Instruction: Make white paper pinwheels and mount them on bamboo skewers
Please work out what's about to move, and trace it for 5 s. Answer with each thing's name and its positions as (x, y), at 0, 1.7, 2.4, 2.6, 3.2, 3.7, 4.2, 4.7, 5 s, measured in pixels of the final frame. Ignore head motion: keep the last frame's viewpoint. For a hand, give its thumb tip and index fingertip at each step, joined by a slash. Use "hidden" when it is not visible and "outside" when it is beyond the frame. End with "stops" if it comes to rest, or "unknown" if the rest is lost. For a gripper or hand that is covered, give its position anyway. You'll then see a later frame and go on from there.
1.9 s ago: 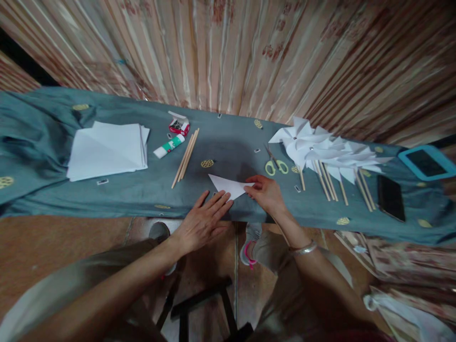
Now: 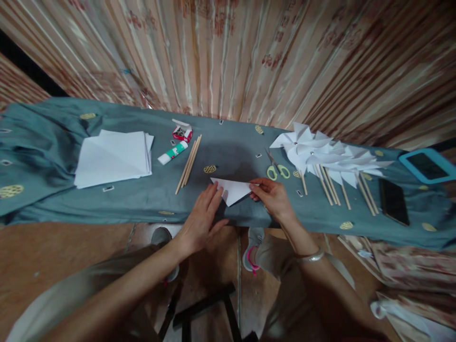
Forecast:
creased white paper square: (232, 191) (221, 167) (222, 172) (221, 172) (208, 176) (207, 178) (208, 181) stops
left hand: (227, 221)/(226, 190) (220, 183)/(215, 169) (216, 183)/(212, 173) (214, 181)/(210, 174) (201, 170)/(200, 174) (199, 170)/(200, 174) (200, 171)/(200, 175) stops

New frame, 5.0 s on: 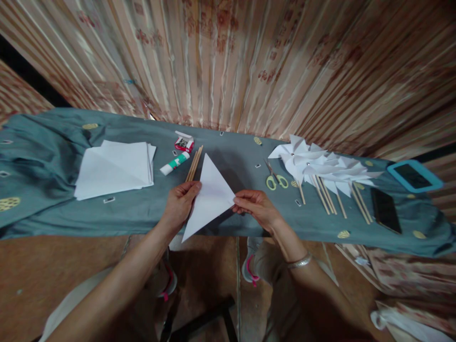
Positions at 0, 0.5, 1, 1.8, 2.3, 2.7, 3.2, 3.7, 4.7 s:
creased white paper square: (210, 195) (211, 195) (215, 188) (225, 182) (213, 191) (218, 189) (226, 192) (226, 192) (221, 180)
left hand: (206, 184)/(205, 187) (204, 184)/(203, 185) (207, 192)/(205, 174) (225, 192)/(225, 184) (205, 179)/(206, 181) (194, 180)/(192, 181) (203, 192)/(208, 176) (225, 211)/(227, 196) (221, 194)/(215, 183)
right hand: (233, 200)/(232, 201) (235, 200)/(234, 200) (234, 195)/(234, 197) (224, 187)/(224, 191) (236, 186)/(236, 189) (246, 192)/(249, 198) (254, 194)/(253, 196) (247, 189)/(251, 178) (267, 172)/(261, 171)

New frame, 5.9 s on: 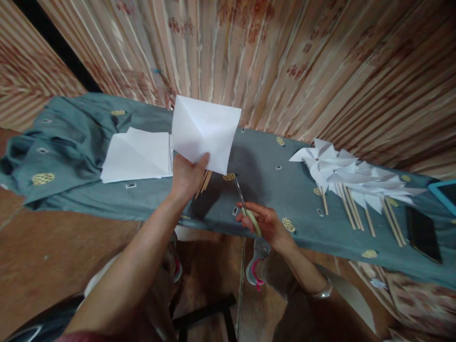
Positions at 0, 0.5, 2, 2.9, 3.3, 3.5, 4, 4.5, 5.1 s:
creased white paper square: (204, 134) (221, 142) (226, 147) stops
left hand: (208, 154)/(203, 150) (223, 162)/(216, 155) (227, 167)/(220, 165) (227, 167)/(220, 163) (226, 167)/(221, 162) (226, 166)/(219, 163) (226, 166)/(219, 161) (231, 173)/(225, 172) (230, 172)/(225, 173)

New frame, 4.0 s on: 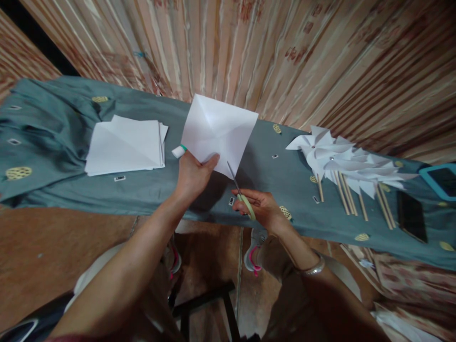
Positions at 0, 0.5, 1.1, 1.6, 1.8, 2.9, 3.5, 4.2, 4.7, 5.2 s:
creased white paper square: (218, 134) (218, 136) (217, 133) (219, 133) (222, 135) (228, 140) (228, 142) (231, 144) stops
left hand: (220, 155)/(212, 149) (226, 162)/(219, 162) (225, 161)/(220, 162) (225, 163)/(219, 166) (228, 165)/(221, 169) (229, 168)/(224, 167) (231, 170)/(224, 170) (234, 173)/(229, 170) stops
right hand: (234, 207)/(231, 194) (234, 205)/(230, 195) (233, 206)/(231, 194) (233, 207)/(231, 195) (234, 206)/(232, 194) (234, 205)/(232, 193) (234, 205)/(232, 194) (234, 204)/(235, 199) (234, 203)/(236, 197) (235, 200)/(239, 184)

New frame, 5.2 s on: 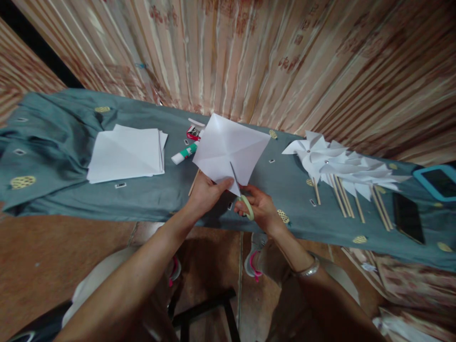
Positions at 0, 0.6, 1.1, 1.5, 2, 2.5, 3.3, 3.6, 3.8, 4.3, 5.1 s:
creased white paper square: (229, 152) (231, 153) (231, 154) (229, 154) (217, 145) (244, 182) (241, 171) (217, 158) (205, 146) (211, 149) (214, 151)
scissors with pale green handles: (241, 194) (241, 193) (241, 193) (239, 197) (248, 204) (284, 174) (277, 172) (261, 183) (248, 202) (243, 200) (243, 199)
left hand: (232, 180)/(228, 174) (234, 181)/(229, 176) (235, 180)/(230, 176) (226, 169)/(223, 171) (212, 159)/(210, 161) (229, 185)/(226, 182) (237, 177)/(232, 170) (209, 158)/(206, 150) (197, 150)/(195, 142) (205, 153)/(202, 146) (206, 155)/(203, 146)
right hand: (233, 205)/(237, 189) (232, 203)/(236, 190) (232, 204)/(235, 191) (230, 206)/(234, 190) (245, 223)/(240, 207) (275, 176)/(270, 174) (261, 172)/(266, 174) (257, 182)/(247, 184) (246, 207)/(236, 206) (241, 209)/(232, 208) (240, 207)/(232, 206)

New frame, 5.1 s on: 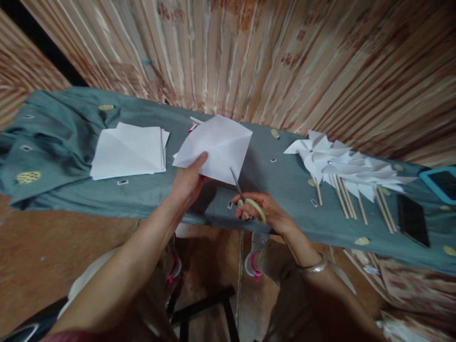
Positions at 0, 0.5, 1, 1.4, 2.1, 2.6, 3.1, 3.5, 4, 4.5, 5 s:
left hand: (207, 153)/(205, 144) (208, 154)/(204, 144) (207, 155)/(203, 142) (207, 154)/(203, 143) (205, 153)/(200, 140) (204, 153)/(199, 142) (203, 153)/(199, 142) (203, 152)/(195, 139) (203, 152)/(197, 139) (208, 158)/(206, 147) (209, 158)/(204, 145)
right hand: (240, 205)/(232, 204) (240, 206)/(232, 203) (239, 206)/(231, 204) (239, 208)/(232, 204) (235, 210)/(230, 205) stops

